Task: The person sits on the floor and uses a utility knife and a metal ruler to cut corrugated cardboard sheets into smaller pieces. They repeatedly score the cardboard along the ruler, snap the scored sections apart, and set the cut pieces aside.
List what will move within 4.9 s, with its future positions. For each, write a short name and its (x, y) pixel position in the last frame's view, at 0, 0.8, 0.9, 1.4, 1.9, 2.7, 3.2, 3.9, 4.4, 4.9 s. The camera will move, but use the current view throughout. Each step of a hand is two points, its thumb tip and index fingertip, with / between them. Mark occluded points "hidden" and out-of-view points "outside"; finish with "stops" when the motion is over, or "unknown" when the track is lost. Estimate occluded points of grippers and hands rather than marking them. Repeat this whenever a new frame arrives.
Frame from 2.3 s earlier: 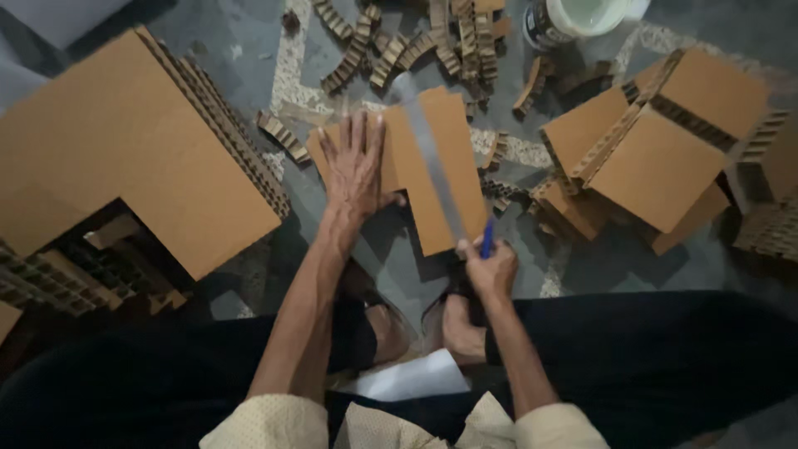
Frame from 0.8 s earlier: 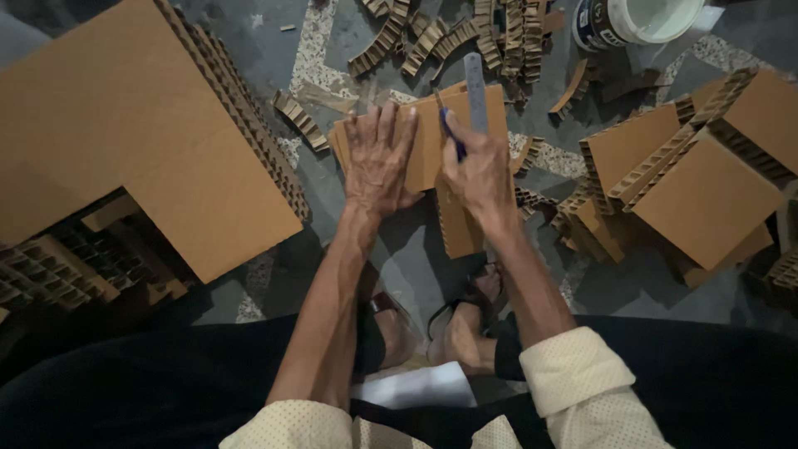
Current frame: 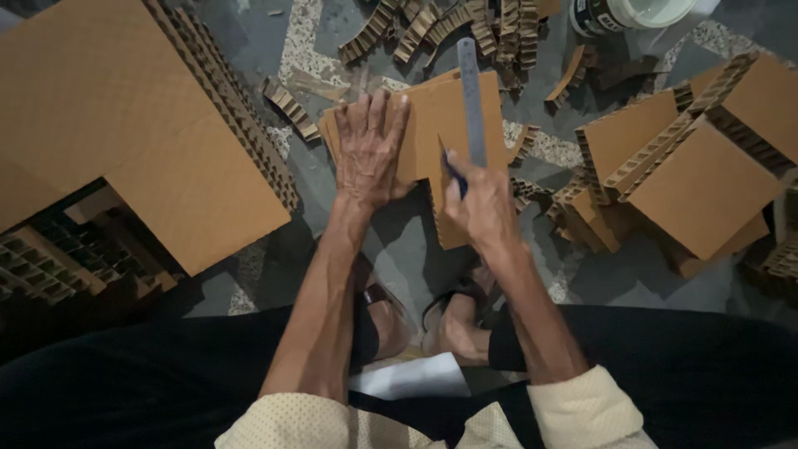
metal ruler: (474, 125) (478, 146) (477, 148) (476, 149) (473, 116) (472, 119) (477, 145) (476, 147) (475, 149) (471, 134)
blue utility knife: (453, 171) (469, 254) (470, 270) (487, 289) (445, 132) (447, 152) (467, 259) (461, 271) (450, 202) (426, 138)
right hand: (456, 183)/(453, 154) (470, 270)/(466, 239) (470, 280)/(467, 251) (490, 301)/(489, 271) (444, 142)/(450, 106) (452, 161)/(449, 133) (469, 271)/(467, 243) (458, 286)/(461, 255) (450, 209)/(457, 171) (426, 146)/(430, 114)

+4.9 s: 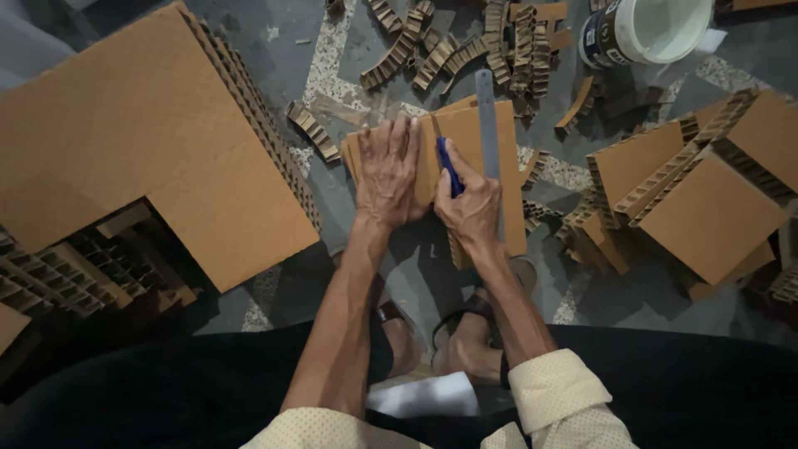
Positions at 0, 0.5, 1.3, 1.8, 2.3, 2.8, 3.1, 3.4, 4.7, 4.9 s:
metal ruler: (491, 160) (494, 154) (497, 172) (518, 170) (496, 147) (503, 129) (503, 130) (504, 114) (492, 147) (477, 151)
blue utility knife: (448, 162) (448, 171) (502, 271) (536, 272) (514, 239) (472, 139) (470, 137) (468, 125) (498, 202) (488, 204)
honeycomb cardboard sheet: (430, 166) (430, 166) (453, 164) (445, 146) (425, 149) stops
left hand: (424, 200)/(410, 117) (429, 196)/(413, 117) (416, 201)/(414, 120) (454, 211)/(373, 148) (433, 267)/(432, 179) (444, 269)/(438, 179) (445, 270)/(437, 180) (441, 262)/(432, 183) (449, 196)/(440, 113) (459, 193)/(446, 103)
right hand: (447, 170)/(451, 139) (450, 182)/(449, 155) (493, 278)/(506, 268) (498, 273)/(504, 279) (490, 247)/(501, 238) (469, 146)/(481, 117) (469, 145)/(477, 119) (466, 133)/(471, 108) (483, 203)/(500, 199) (473, 205)/(486, 202)

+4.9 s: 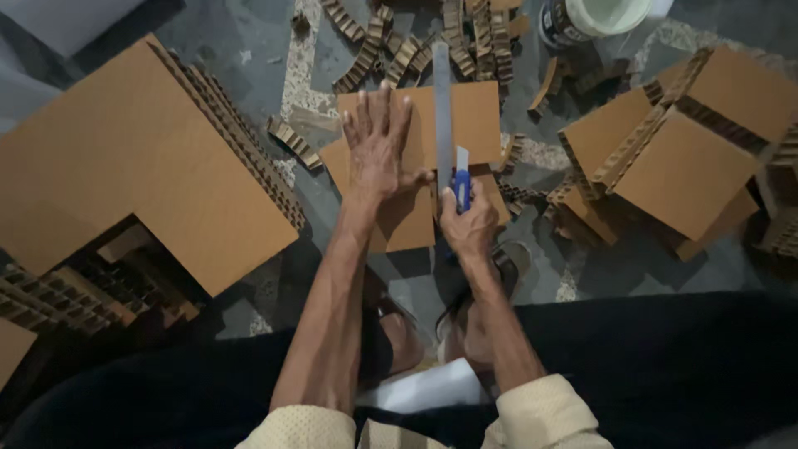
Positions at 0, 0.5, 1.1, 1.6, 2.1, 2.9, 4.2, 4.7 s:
metal ruler: (444, 137) (437, 140) (435, 139) (435, 141) (436, 141) (433, 146) (450, 134) (471, 107)
blue utility knife: (463, 187) (456, 188) (455, 187) (454, 187) (454, 187) (447, 122) (476, 203) (467, 151)
left hand: (434, 181)/(406, 96) (432, 180)/(409, 97) (430, 181)/(407, 99) (429, 182)/(406, 96) (432, 182)/(425, 106) (425, 149)/(426, 106) (426, 193)/(423, 125) (410, 241)/(423, 150)
right hand: (448, 190)/(461, 185) (441, 190)/(454, 185) (441, 191)/(452, 187) (440, 191)/(452, 187) (441, 191)/(451, 187) (444, 125)/(449, 100) (466, 200)/(469, 191) (464, 161)/(475, 134)

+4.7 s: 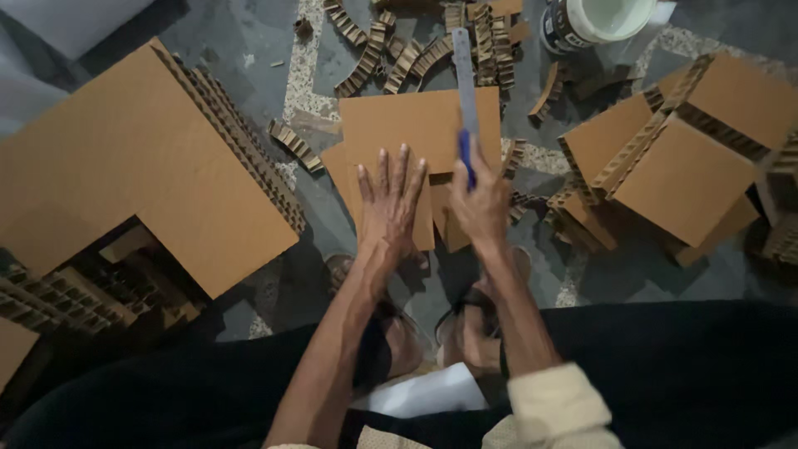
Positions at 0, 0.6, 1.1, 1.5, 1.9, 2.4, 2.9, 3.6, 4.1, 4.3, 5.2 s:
metal ruler: (469, 112) (461, 101) (465, 102) (465, 119) (462, 121) (457, 119) (457, 107) (464, 78) (479, 89) (473, 104) (578, 142)
blue utility knife: (465, 156) (445, 123) (447, 132) (451, 172) (449, 177) (428, 131) (424, 120) (467, 187) (468, 193) (469, 204) (503, 190)
honeycomb cardboard sheet: (405, 145) (405, 145) (405, 145) (405, 145) (405, 145) (405, 145) (405, 145) (391, 101) (406, 126) (395, 120) (454, 184)
left hand: (409, 245)/(422, 154) (410, 240)/(421, 156) (401, 220)/(420, 155) (411, 244)/(419, 162) (415, 247)/(417, 161) (406, 195)/(415, 159) (409, 190)/(417, 163) (427, 207)/(405, 120) (417, 135)/(389, 49) (399, 64)/(348, 50) (410, 146)/(375, 118)
right hand: (463, 166)/(474, 139) (445, 130)/(450, 106) (452, 143)/(464, 133) (450, 182)/(451, 162) (448, 184)/(447, 163) (426, 137)/(435, 111) (422, 135)/(423, 116) (451, 195)/(477, 171) (457, 199)/(473, 187) (462, 210)/(474, 196) (465, 230)/(476, 191)

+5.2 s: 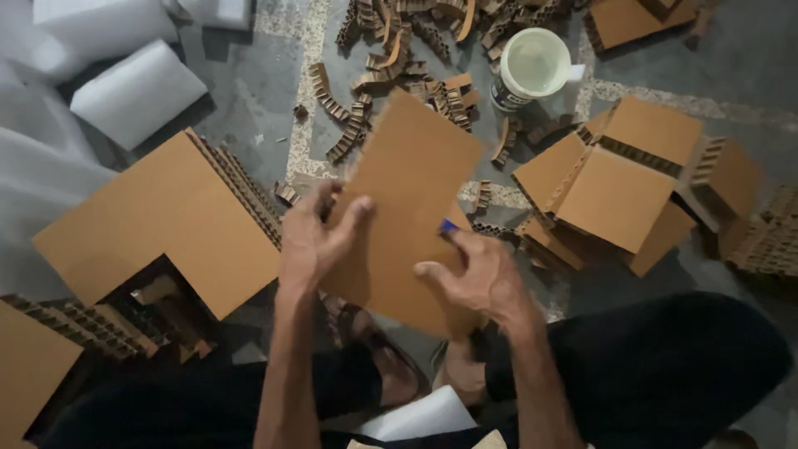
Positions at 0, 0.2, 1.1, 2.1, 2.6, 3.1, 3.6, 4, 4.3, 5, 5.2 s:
blue utility knife: (448, 228) (477, 238) hidden hidden (457, 232) stops
honeycomb cardboard sheet: (401, 224) (411, 242) (405, 281) (393, 291) (405, 307) (412, 313) (420, 299) (414, 313) (420, 312) (412, 311) (402, 315)
long narrow cardboard strip: hidden hidden hidden hidden hidden hidden hidden (442, 270) (437, 261) (431, 255) (437, 271)
left hand: (367, 200)/(345, 183) (379, 217)/(363, 201) (382, 250)/(379, 236) (385, 271)/(363, 237) (428, 339)/(418, 309) (427, 339)/(420, 309) (436, 331)/(424, 302) (427, 328)/(423, 294) (426, 332)/(421, 303) (419, 339)/(409, 311) (393, 331)/(385, 301)
right hand: (423, 264)/(437, 234) (410, 270)/(417, 246) (507, 228)/(454, 238) (447, 251)/(435, 231) (412, 315)/(411, 275) (416, 282)/(416, 277) (412, 267)/(410, 233) (442, 292)/(432, 274) (429, 267)/(429, 240) (429, 277)/(432, 272) (443, 308)/(450, 244)

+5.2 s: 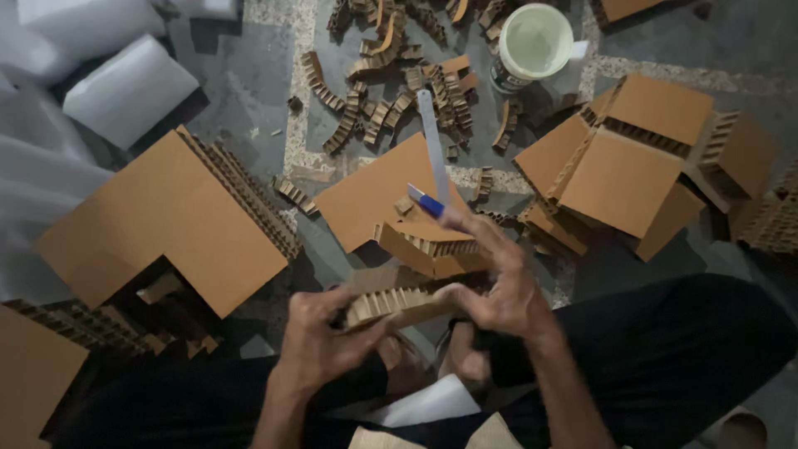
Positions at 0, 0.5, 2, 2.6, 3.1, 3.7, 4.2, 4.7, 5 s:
honeycomb cardboard sheet: (397, 299) (416, 304) (380, 300) (369, 316) (369, 307) (349, 300) (349, 284) (326, 286) (330, 290)
long narrow cardboard strip: (430, 253) (427, 220) (412, 77) stops
honeycomb core strip: hidden hidden (448, 261) (442, 276) (443, 273) (434, 275) (444, 261) (452, 258) (478, 258)
left hand: (391, 316)/(382, 286) (416, 340)/(408, 306) (402, 343)/(398, 316) (407, 358)/(405, 334) (401, 347)/(405, 327) (378, 342)/(379, 316) (410, 356)/(409, 338) (397, 361)/(394, 341) (404, 364)/(398, 342)
right hand: (441, 291)/(445, 226) (431, 234)/(435, 224) (447, 264)/(441, 245) (438, 285)/(440, 279) (440, 277)/(439, 281) (446, 310)/(449, 273) (447, 284)/(448, 270) (450, 312)/(449, 291) (456, 283)/(457, 278)

